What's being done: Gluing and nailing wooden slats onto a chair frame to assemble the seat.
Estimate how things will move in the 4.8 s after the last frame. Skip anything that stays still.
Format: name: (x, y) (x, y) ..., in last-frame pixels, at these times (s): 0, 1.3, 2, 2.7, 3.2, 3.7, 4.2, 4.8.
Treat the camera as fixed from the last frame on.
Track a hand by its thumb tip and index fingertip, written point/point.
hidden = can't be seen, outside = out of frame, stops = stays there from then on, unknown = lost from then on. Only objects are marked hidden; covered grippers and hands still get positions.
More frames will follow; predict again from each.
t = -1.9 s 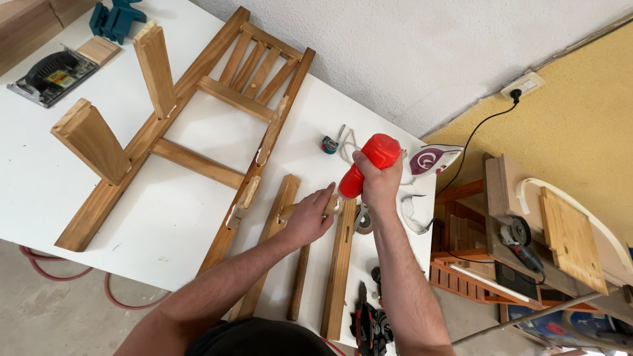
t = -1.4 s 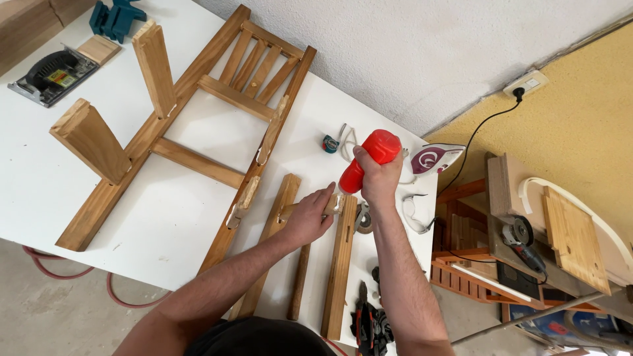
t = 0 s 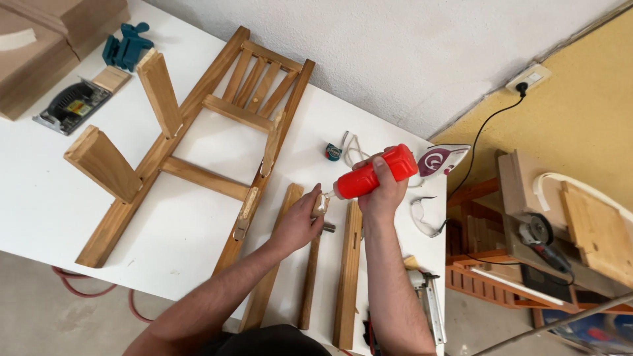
red glue bottle: (374, 173) (346, 168) (339, 177) (344, 169) (346, 169) (412, 226) stops
left hand: (321, 215)/(321, 186) (296, 211)/(293, 191) (293, 210)/(291, 195) (295, 211)/(293, 192) (299, 211)/(295, 193) (309, 216)/(300, 190) (271, 297)/(264, 285) (313, 321)/(308, 313)
right hand: (373, 159)/(389, 151) (339, 151)/(354, 147) (331, 159)/(347, 154) (338, 150)/(352, 148) (335, 153)/(353, 148) (423, 229)/(408, 221) (421, 218)/(412, 217) (356, 272)/(358, 275)

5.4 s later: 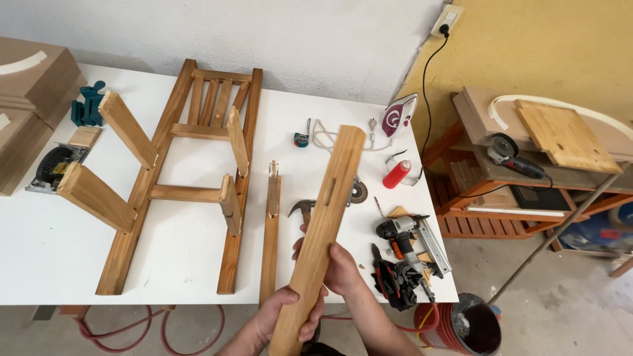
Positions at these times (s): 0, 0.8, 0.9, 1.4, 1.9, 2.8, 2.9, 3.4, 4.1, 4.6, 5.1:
wooden chair leg with mortise slots: (318, 237) (283, 234) (293, 238) (302, 248) (303, 253) (285, 275) (280, 274) (275, 272) (285, 248) (295, 249) (341, 227)
left hand: (299, 295)/(326, 297) (286, 305)/(270, 265) (287, 308)/(276, 274) (300, 327)/(281, 283) (304, 335)/(286, 287) (290, 336)/(291, 284) (286, 332)/(298, 291) (295, 325)/(292, 279) (303, 318)/(279, 269) (311, 319)/(285, 270) (270, 270)/(252, 257)
right hand: (334, 246)/(301, 230) (299, 242)/(285, 236) (313, 243)/(292, 231) (329, 247)/(305, 236) (329, 247)/(304, 237) (320, 248)/(313, 245) (318, 251)/(315, 240) (306, 249)/(313, 231) (311, 251)/(306, 229) (314, 255)/(307, 236) (350, 232)/(339, 219)

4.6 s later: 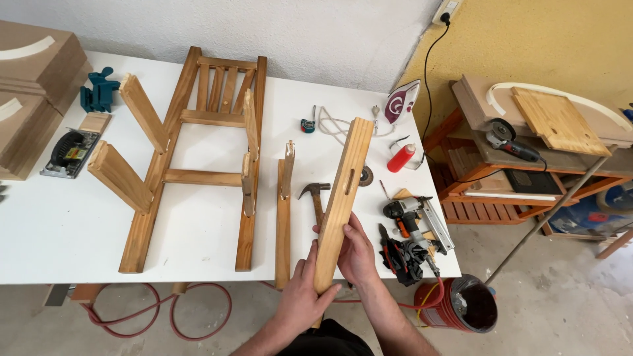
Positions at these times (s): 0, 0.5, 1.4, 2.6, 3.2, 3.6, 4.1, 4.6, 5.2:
wooden chair leg with mortise slots: (340, 210) (364, 202) (387, 194) (427, 198) (421, 209) (410, 204) (374, 184) (407, 201) (385, 171)
wooden chair leg with attached crossbar: (283, 222) (288, 214) (301, 199) (311, 194) (297, 218) (305, 225) (312, 209) (307, 223) (314, 208)
left hand: (340, 284)/(313, 241) (289, 249)/(270, 237) (309, 228)/(284, 217) (316, 214)/(301, 204) (306, 231)/(286, 217) (316, 232)/(290, 222) (393, 232)/(368, 199) (313, 263)/(324, 241) (321, 194)/(303, 180)
right hand: (343, 224)/(334, 208) (372, 206)/(359, 195) (397, 189)/(380, 185) (424, 198)/(434, 186) (434, 199)/(405, 200) (418, 191)/(401, 191) (371, 186)/(382, 161) (426, 202)/(398, 205) (388, 169)/(389, 151)

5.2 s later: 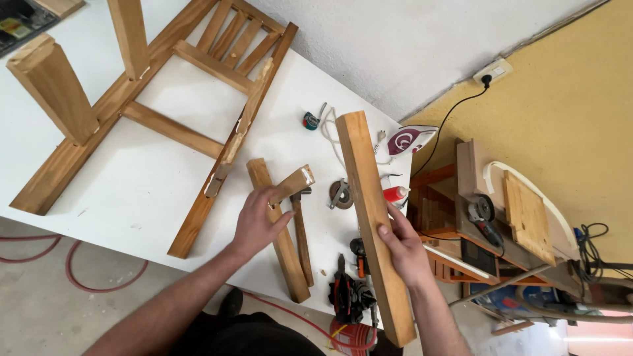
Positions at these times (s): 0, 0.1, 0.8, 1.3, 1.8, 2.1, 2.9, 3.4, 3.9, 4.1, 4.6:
wooden chair leg with mortise slots: (374, 225) (363, 224) (334, 211) (328, 207) (327, 207) (329, 209) (337, 216) stops
wooden chair leg with attached crossbar: (278, 227) (271, 229) (259, 228) (259, 229) (259, 231) (258, 231) (282, 228) (286, 230) (273, 232) stops
claw hammer with wooden handle: (301, 235) (301, 235) (301, 235) (301, 235) (301, 235) (301, 235) (301, 235) (301, 235) (374, 205) (386, 193) (375, 190)
left hand: (293, 213)/(280, 189) (302, 199)/(286, 162) (302, 190)/(302, 166) (302, 190)/(303, 166) (301, 191)/(302, 166) (299, 192)/(288, 163) (364, 259)/(358, 245) (361, 258)/(357, 249) stops
right hand: (380, 228)/(386, 203) (367, 214)/(366, 195) (329, 208)/(339, 184) (324, 210)/(335, 183) (319, 211)/(330, 182) (323, 213)/(332, 183) (343, 196)/(348, 192) (345, 239)/(344, 213) (364, 200)/(373, 215) (378, 189)/(378, 198) (361, 183)/(369, 198)

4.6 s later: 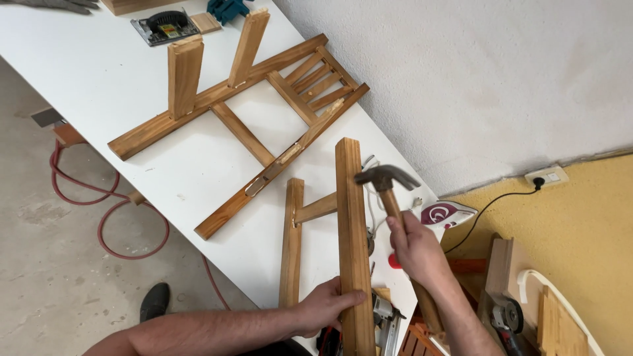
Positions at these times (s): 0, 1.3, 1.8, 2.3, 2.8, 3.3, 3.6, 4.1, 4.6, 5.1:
wooden chair leg with mortise slots: (354, 247) (348, 248) (349, 246) (349, 244) (349, 242) (380, 252) (424, 275) (368, 310) (362, 334) (352, 330)
wooden chair leg with attached crossbar: (291, 242) (293, 242) (294, 240) (300, 237) (308, 236) (310, 253) (310, 196) (269, 188) (245, 196) (247, 194)
claw hammer with wooden handle: (402, 229) (415, 227) (401, 235) (366, 250) (358, 258) (348, 266) (348, 266) (348, 266) (348, 266) (323, 258)
left hand: (364, 294)/(363, 289) (356, 294)/(355, 293) (359, 292)/(356, 290) (357, 290)/(356, 287) (358, 289)/(354, 278) (329, 263)/(317, 255) (319, 229)/(304, 207) (269, 230)/(264, 200) (255, 230)/(261, 210) (265, 236)/(263, 213)
right hand: (390, 219)/(394, 237) (402, 217)/(400, 227) (382, 222)/(384, 234) (360, 250)/(361, 258) (367, 232)/(354, 243) (363, 254)/(377, 244) (402, 299)/(415, 277) (333, 317)/(341, 303) (329, 332)/(332, 322) (310, 276)/(323, 273)

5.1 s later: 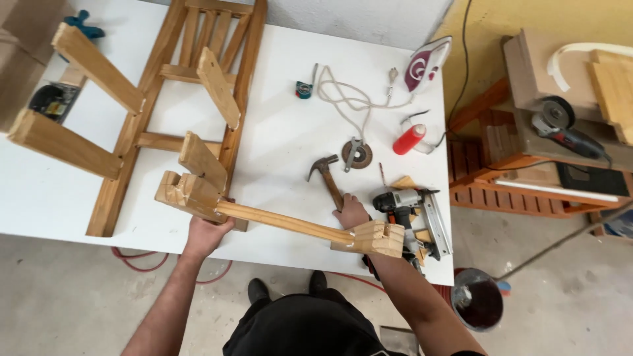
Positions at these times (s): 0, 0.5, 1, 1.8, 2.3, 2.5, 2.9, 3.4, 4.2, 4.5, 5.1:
wooden chair leg with mortise slots: (372, 239) (372, 246) (365, 252) (365, 255) (375, 237) (374, 240) (374, 238) (369, 229) (343, 190) (345, 198) (369, 226)
wooden chair leg with attached crossbar: (198, 198) (198, 202) (207, 201) (211, 201) (218, 196) (217, 197) (216, 195) (210, 184) (182, 191) (185, 189) (212, 183)
claw hammer with wooden handle: (333, 190) (415, 216) outside outside outside outside (434, 354) (417, 350) (353, 277) (352, 277) (478, 351)
left hand: (241, 219)/(228, 201) (218, 222)/(211, 174) (227, 215)/(219, 199) (233, 219)/(207, 180) (318, 232)/(312, 220) (319, 235)/(312, 222) (318, 233)/(312, 222) (311, 216)/(310, 212) (283, 209)/(279, 194) (287, 213)/(285, 197) (308, 213)/(308, 215)
right hand: (332, 212)/(345, 201) (407, 231)/(402, 235) outside (418, 351)/outside outside (437, 340)/outside (436, 333)/outside (388, 331)/(387, 351) (341, 269)/(347, 266) (342, 266)/(346, 264) (471, 330)/(455, 340)

